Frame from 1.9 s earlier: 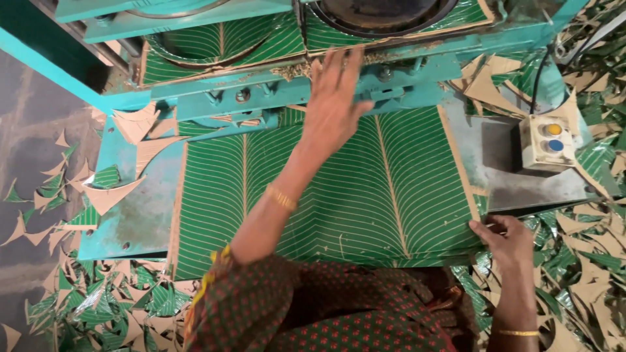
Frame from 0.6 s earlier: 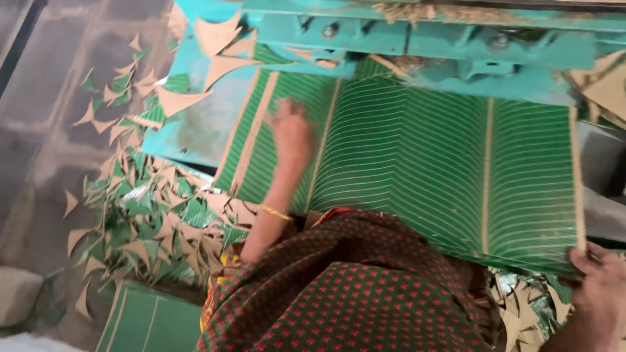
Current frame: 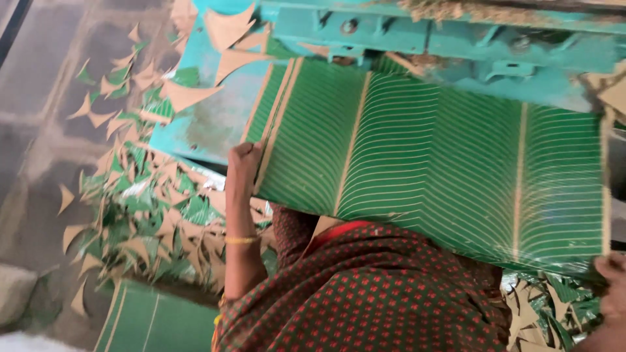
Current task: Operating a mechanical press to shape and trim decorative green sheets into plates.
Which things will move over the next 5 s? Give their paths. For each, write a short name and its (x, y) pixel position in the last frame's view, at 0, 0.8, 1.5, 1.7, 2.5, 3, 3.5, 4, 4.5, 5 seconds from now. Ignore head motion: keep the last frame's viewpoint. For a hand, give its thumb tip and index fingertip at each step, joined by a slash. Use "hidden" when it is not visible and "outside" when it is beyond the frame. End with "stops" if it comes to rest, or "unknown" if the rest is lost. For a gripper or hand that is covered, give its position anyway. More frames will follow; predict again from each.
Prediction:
green leaf-print sheet: (430, 161) (414, 172) (429, 158) (434, 156) (490, 130) (460, 70) outside outside outside outside
green sheet trim offcut: hidden hidden (347, 45) (156, 93) (188, 110) stops
left hand: (262, 144)/(262, 153) (464, 48)/(476, 2) (266, 34)/(276, 20) (138, 97)/(126, 89) (311, 110)/(279, 81) (254, 132)/(243, 93) (254, 23)/(254, 12) outside outside (307, 132)/(290, 104)
right hand: (593, 254)/(590, 258) (563, 260)/(564, 251) (579, 263)/(583, 252) (586, 259)/(587, 248) (603, 256)/(619, 247) outside outside outside outside (622, 134)/outside

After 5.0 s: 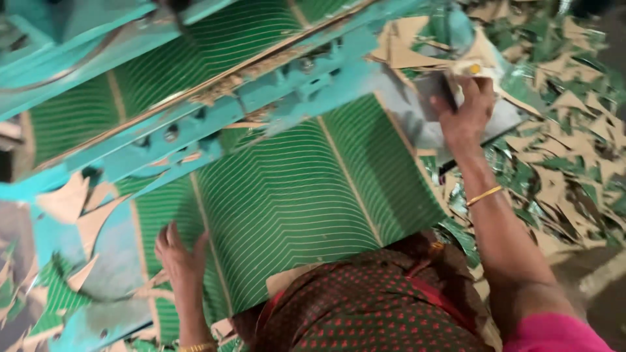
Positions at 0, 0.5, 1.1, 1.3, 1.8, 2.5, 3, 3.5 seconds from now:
green leaf-print sheet: (279, 205) (279, 205) (279, 205) (279, 205) (279, 205) (311, 199) (296, 205) (296, 205)
left hand: (205, 236)/(172, 222) (205, 239)/(173, 232) (207, 235)/(176, 230) (205, 235)/(173, 230) (186, 244)/(154, 232) (196, 292)/(185, 282) (194, 348)/outside outside
right hand: (437, 101)/(457, 78) (462, 125)/(483, 112) (475, 136)/(499, 123) (475, 133)/(496, 120) (466, 136)/(488, 127) (452, 160)/(468, 153) (331, 219)/(332, 193) (159, 295)/(133, 280)

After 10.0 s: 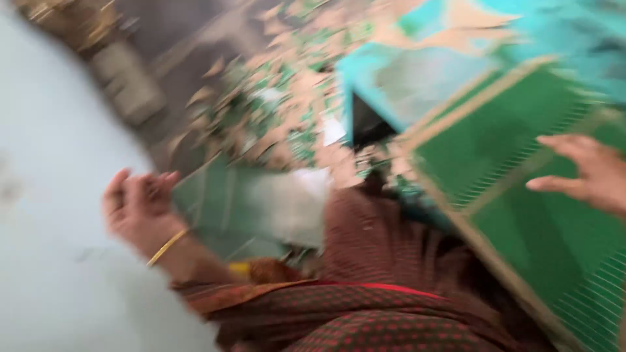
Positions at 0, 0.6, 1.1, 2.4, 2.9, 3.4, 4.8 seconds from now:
stack of green leaf-print sheets: (249, 210) (261, 216) (244, 202) (216, 234) (223, 241) (227, 196) (216, 210)
left hand: (133, 179)/(124, 172) (315, 228)/(304, 228) (329, 199)/(312, 179) (286, 247)/(290, 242) (287, 257)/(291, 251) (287, 199)/(287, 194) (218, 221)/(199, 218)
right hand: (534, 187)/(543, 139) (360, 99)/(364, 66) (331, 84)/(333, 50) unknown

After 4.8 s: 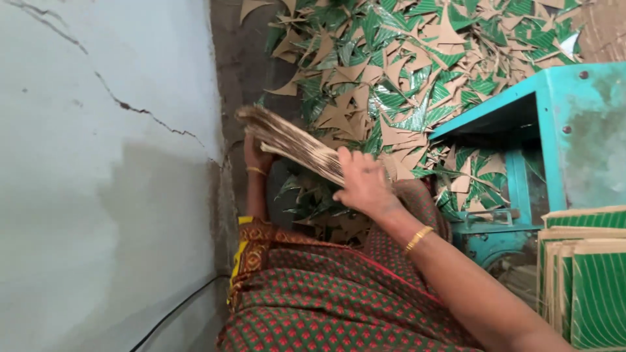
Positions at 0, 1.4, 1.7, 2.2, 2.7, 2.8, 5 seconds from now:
stack of green leaf-print sheets: (308, 152) outside outside outside stops
right hand: (334, 198)/(342, 149) outside outside outside outside outside unknown

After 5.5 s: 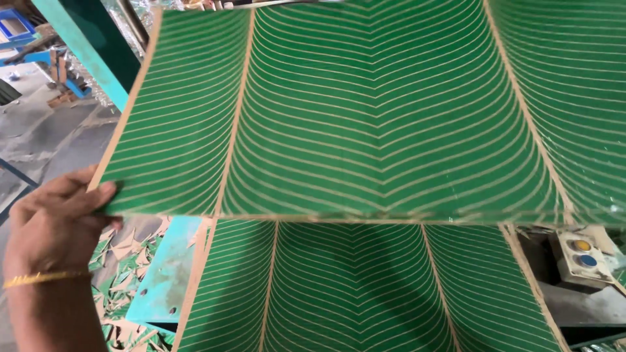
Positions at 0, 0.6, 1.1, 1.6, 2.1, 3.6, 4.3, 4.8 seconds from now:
green leaf-print sheet: (377, 112) outside outside outside outside hidden hidden hidden
left hand: (105, 183)/(107, 171) (149, 26)/(150, 30) (164, 18)/(163, 20) (183, 21)/(177, 15) (191, 39)/(179, 17) (361, 213)/(338, 207) (360, 212)/(339, 210) (362, 204)/(346, 192)

